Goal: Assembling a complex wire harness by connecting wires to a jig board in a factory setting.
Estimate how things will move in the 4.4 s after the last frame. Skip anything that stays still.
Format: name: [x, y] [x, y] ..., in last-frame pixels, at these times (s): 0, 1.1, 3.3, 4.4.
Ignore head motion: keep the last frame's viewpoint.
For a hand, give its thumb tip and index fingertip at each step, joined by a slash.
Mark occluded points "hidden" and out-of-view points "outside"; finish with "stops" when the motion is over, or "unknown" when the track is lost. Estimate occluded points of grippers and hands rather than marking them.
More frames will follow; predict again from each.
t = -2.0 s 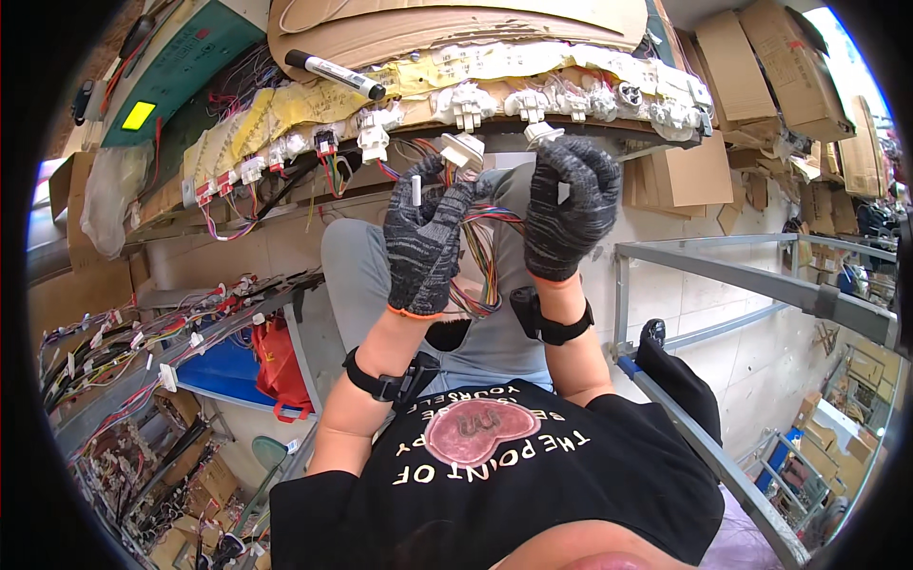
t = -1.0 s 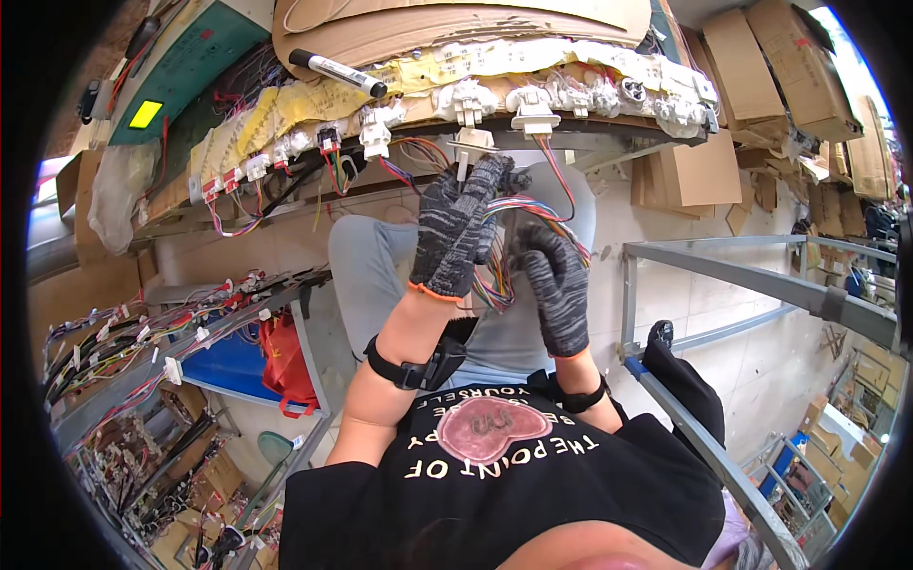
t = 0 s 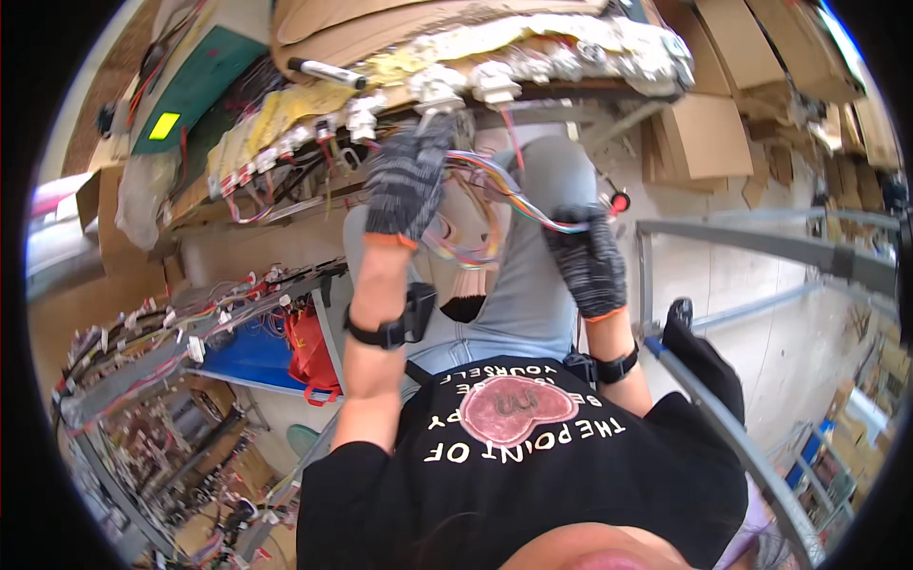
multicolored wire harness with white connectors: [478, 178] [437, 186] [553, 240] [530, 222]
left hand: [446, 161]/[437, 126] [528, 193]/[524, 178] [627, 281]/[631, 282] [618, 245]/[621, 235]
right hand: [590, 219]/[582, 209] [532, 158]/[541, 138] [651, 251]/[647, 223] [656, 191]/[645, 170]

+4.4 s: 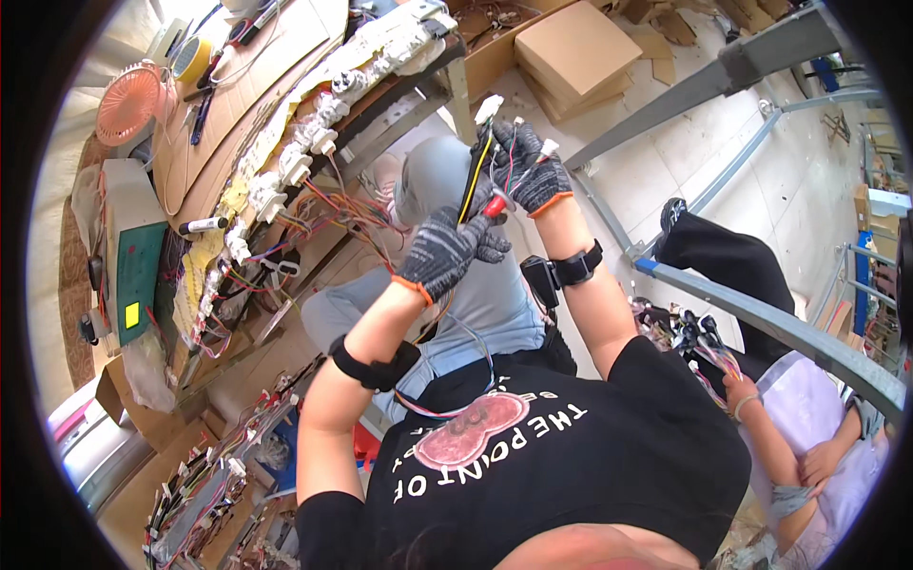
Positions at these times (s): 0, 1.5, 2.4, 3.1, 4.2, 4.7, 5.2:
multicolored wire harness with white connectors: [407, 242] [375, 216] [363, 222] [354, 215] [351, 212] stops
left hand: [488, 214]/[494, 201] [431, 200]/[416, 172] [450, 239]/[462, 205] [441, 213]/[446, 179] [435, 185]/[432, 156] [417, 202]/[409, 181] [395, 208]/[394, 192]
right hand: [507, 140]/[492, 127] [489, 88]/[460, 79] [444, 102]/[423, 94] [439, 90]/[429, 84] [422, 82]/[418, 81] stops

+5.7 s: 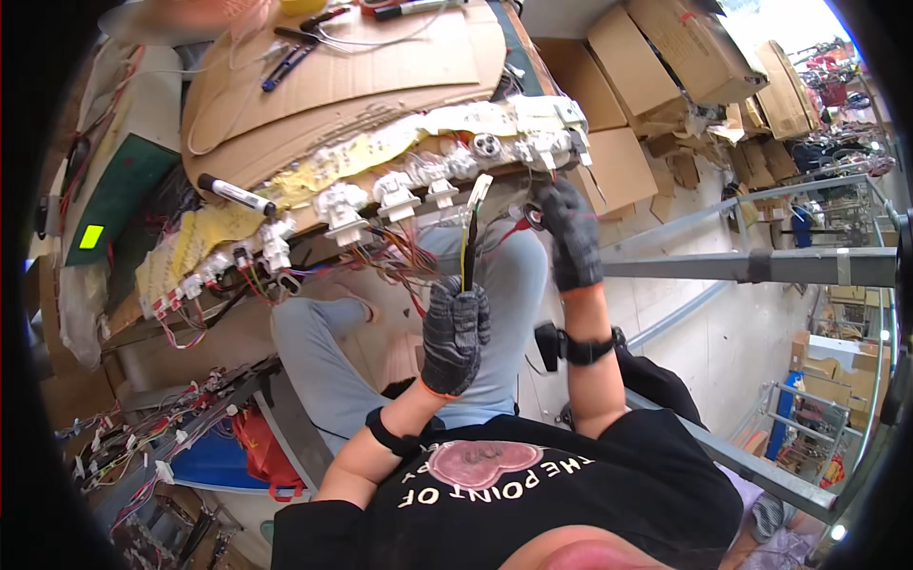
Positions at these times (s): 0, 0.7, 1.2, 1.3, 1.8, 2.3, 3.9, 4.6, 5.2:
multicolored wire harness with white connectors: [402, 259] [399, 259] [396, 261] [393, 263] [396, 262] [398, 265] [394, 273] [393, 257] [363, 261]
left hand: [469, 303]/[470, 293] [479, 270]/[482, 253] [473, 270]/[467, 236] [472, 269]/[465, 236] [479, 262]/[478, 237] [495, 259]/[488, 232] [499, 267]/[503, 254] [287, 325]/[301, 333] [272, 295]/[268, 288]
right hand: [545, 193]/[550, 178] [497, 225]/[485, 208] [489, 203]/[494, 195] [490, 200]/[495, 193] [493, 208]/[501, 191] [501, 211]/[503, 182] [493, 169]/[491, 142] [524, 147]/[523, 108] [522, 152]/[518, 108]

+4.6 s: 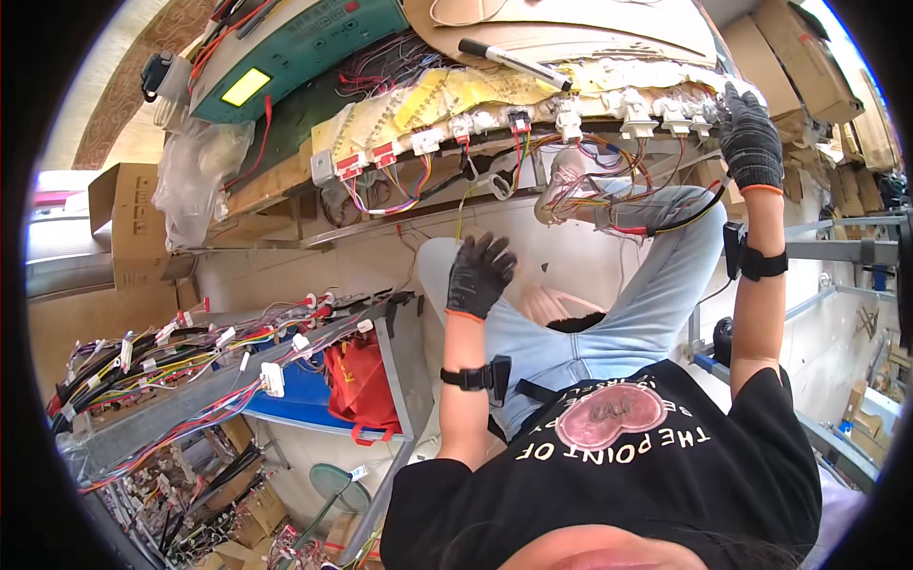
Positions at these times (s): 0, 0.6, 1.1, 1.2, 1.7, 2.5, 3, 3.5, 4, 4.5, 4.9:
multicolored wire harness with white connectors: [599, 185] [583, 178] [590, 176] [586, 176] [572, 180] [599, 188] stops
left hand: [466, 237]/[484, 245] [491, 187]/[489, 179] [493, 168]/[491, 171] [492, 167]/[490, 171] [501, 167]/[482, 157] unknown
right hand: [733, 111]/[732, 82] [731, 114]/[729, 81] [731, 119]/[730, 85] [729, 118]/[727, 85] [731, 121]/[729, 86] [758, 171]/[773, 144] [733, 200]/[729, 192] [654, 285]/[650, 276] [669, 318]/[677, 317] [650, 310]/[658, 308] [624, 302]/[638, 303]

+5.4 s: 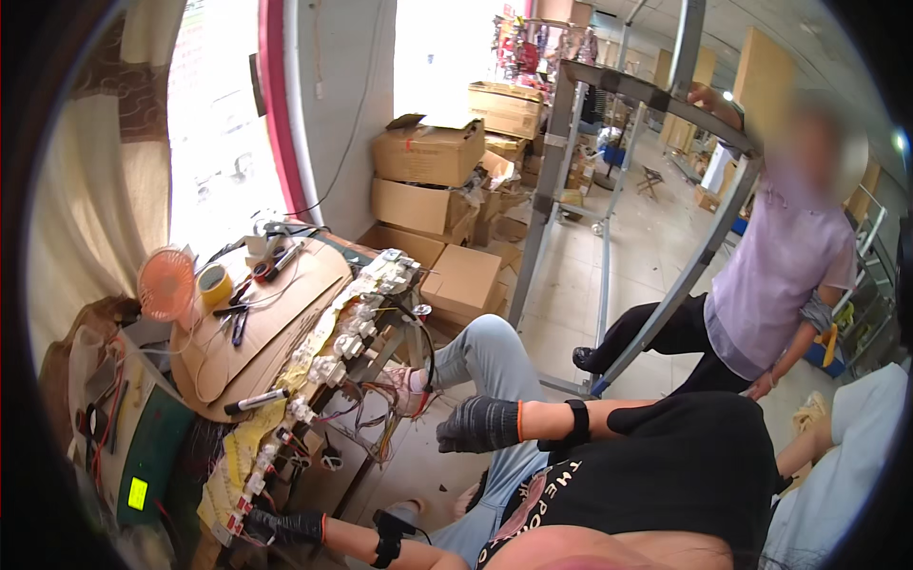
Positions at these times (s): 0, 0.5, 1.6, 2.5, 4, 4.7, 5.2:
multicolored wire harness with white connectors: [364, 413] [364, 413] [364, 413] [364, 413] [359, 433] [467, 500] [479, 497]
black and white marker: [257, 400] [257, 400] [411, 450] [276, 389] [253, 372] stops
left hand: [257, 507]/[236, 508] [267, 523]/[252, 524] [424, 489]/[417, 481] [390, 500]/[382, 492] [304, 519]/[294, 514] [504, 541]/[501, 528] outside
right hand: [445, 446]/[453, 436] [451, 442]/[449, 439] [398, 474]/[394, 468] [270, 416]/[272, 404] [399, 471]/[398, 473] [491, 476]/[481, 481] [356, 291]/[356, 277]

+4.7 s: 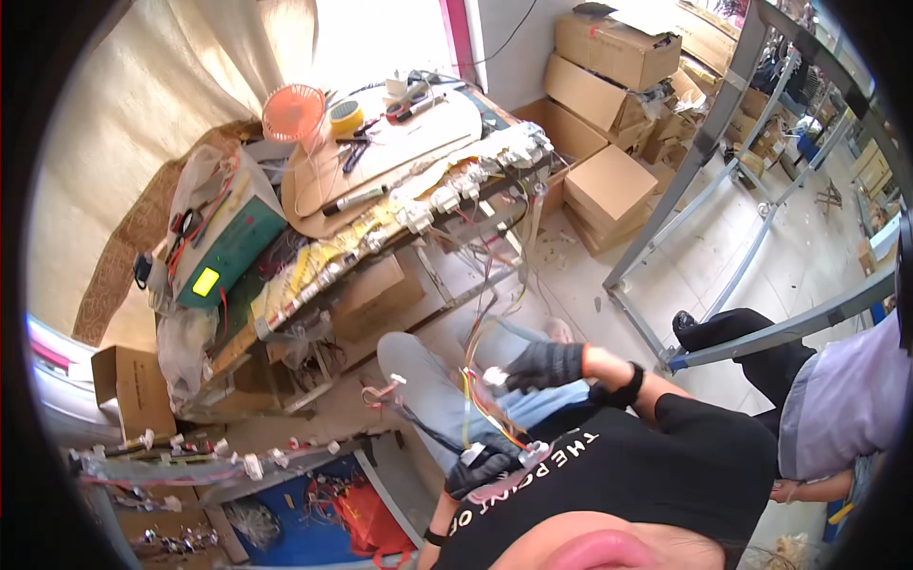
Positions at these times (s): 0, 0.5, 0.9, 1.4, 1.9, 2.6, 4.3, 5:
multicolored wire harness with white connectors: [482, 392] [490, 394] [493, 364] [510, 384] [528, 397] [512, 390] hidden hidden
left hand: [486, 447]/[493, 434] [404, 456]/[389, 444] [484, 399]/[467, 373] [508, 422]/[508, 403] [518, 425]/[511, 398] [494, 428]/[484, 421] [731, 8]/outside unknown
right hand: [515, 383]/[504, 382] [476, 152]/[483, 139] [463, 138]/[477, 142] [483, 236]/[470, 229] [609, 259]/[599, 253] [504, 169]/[522, 155] [752, 291]/[758, 277] [530, 330]/[506, 304]

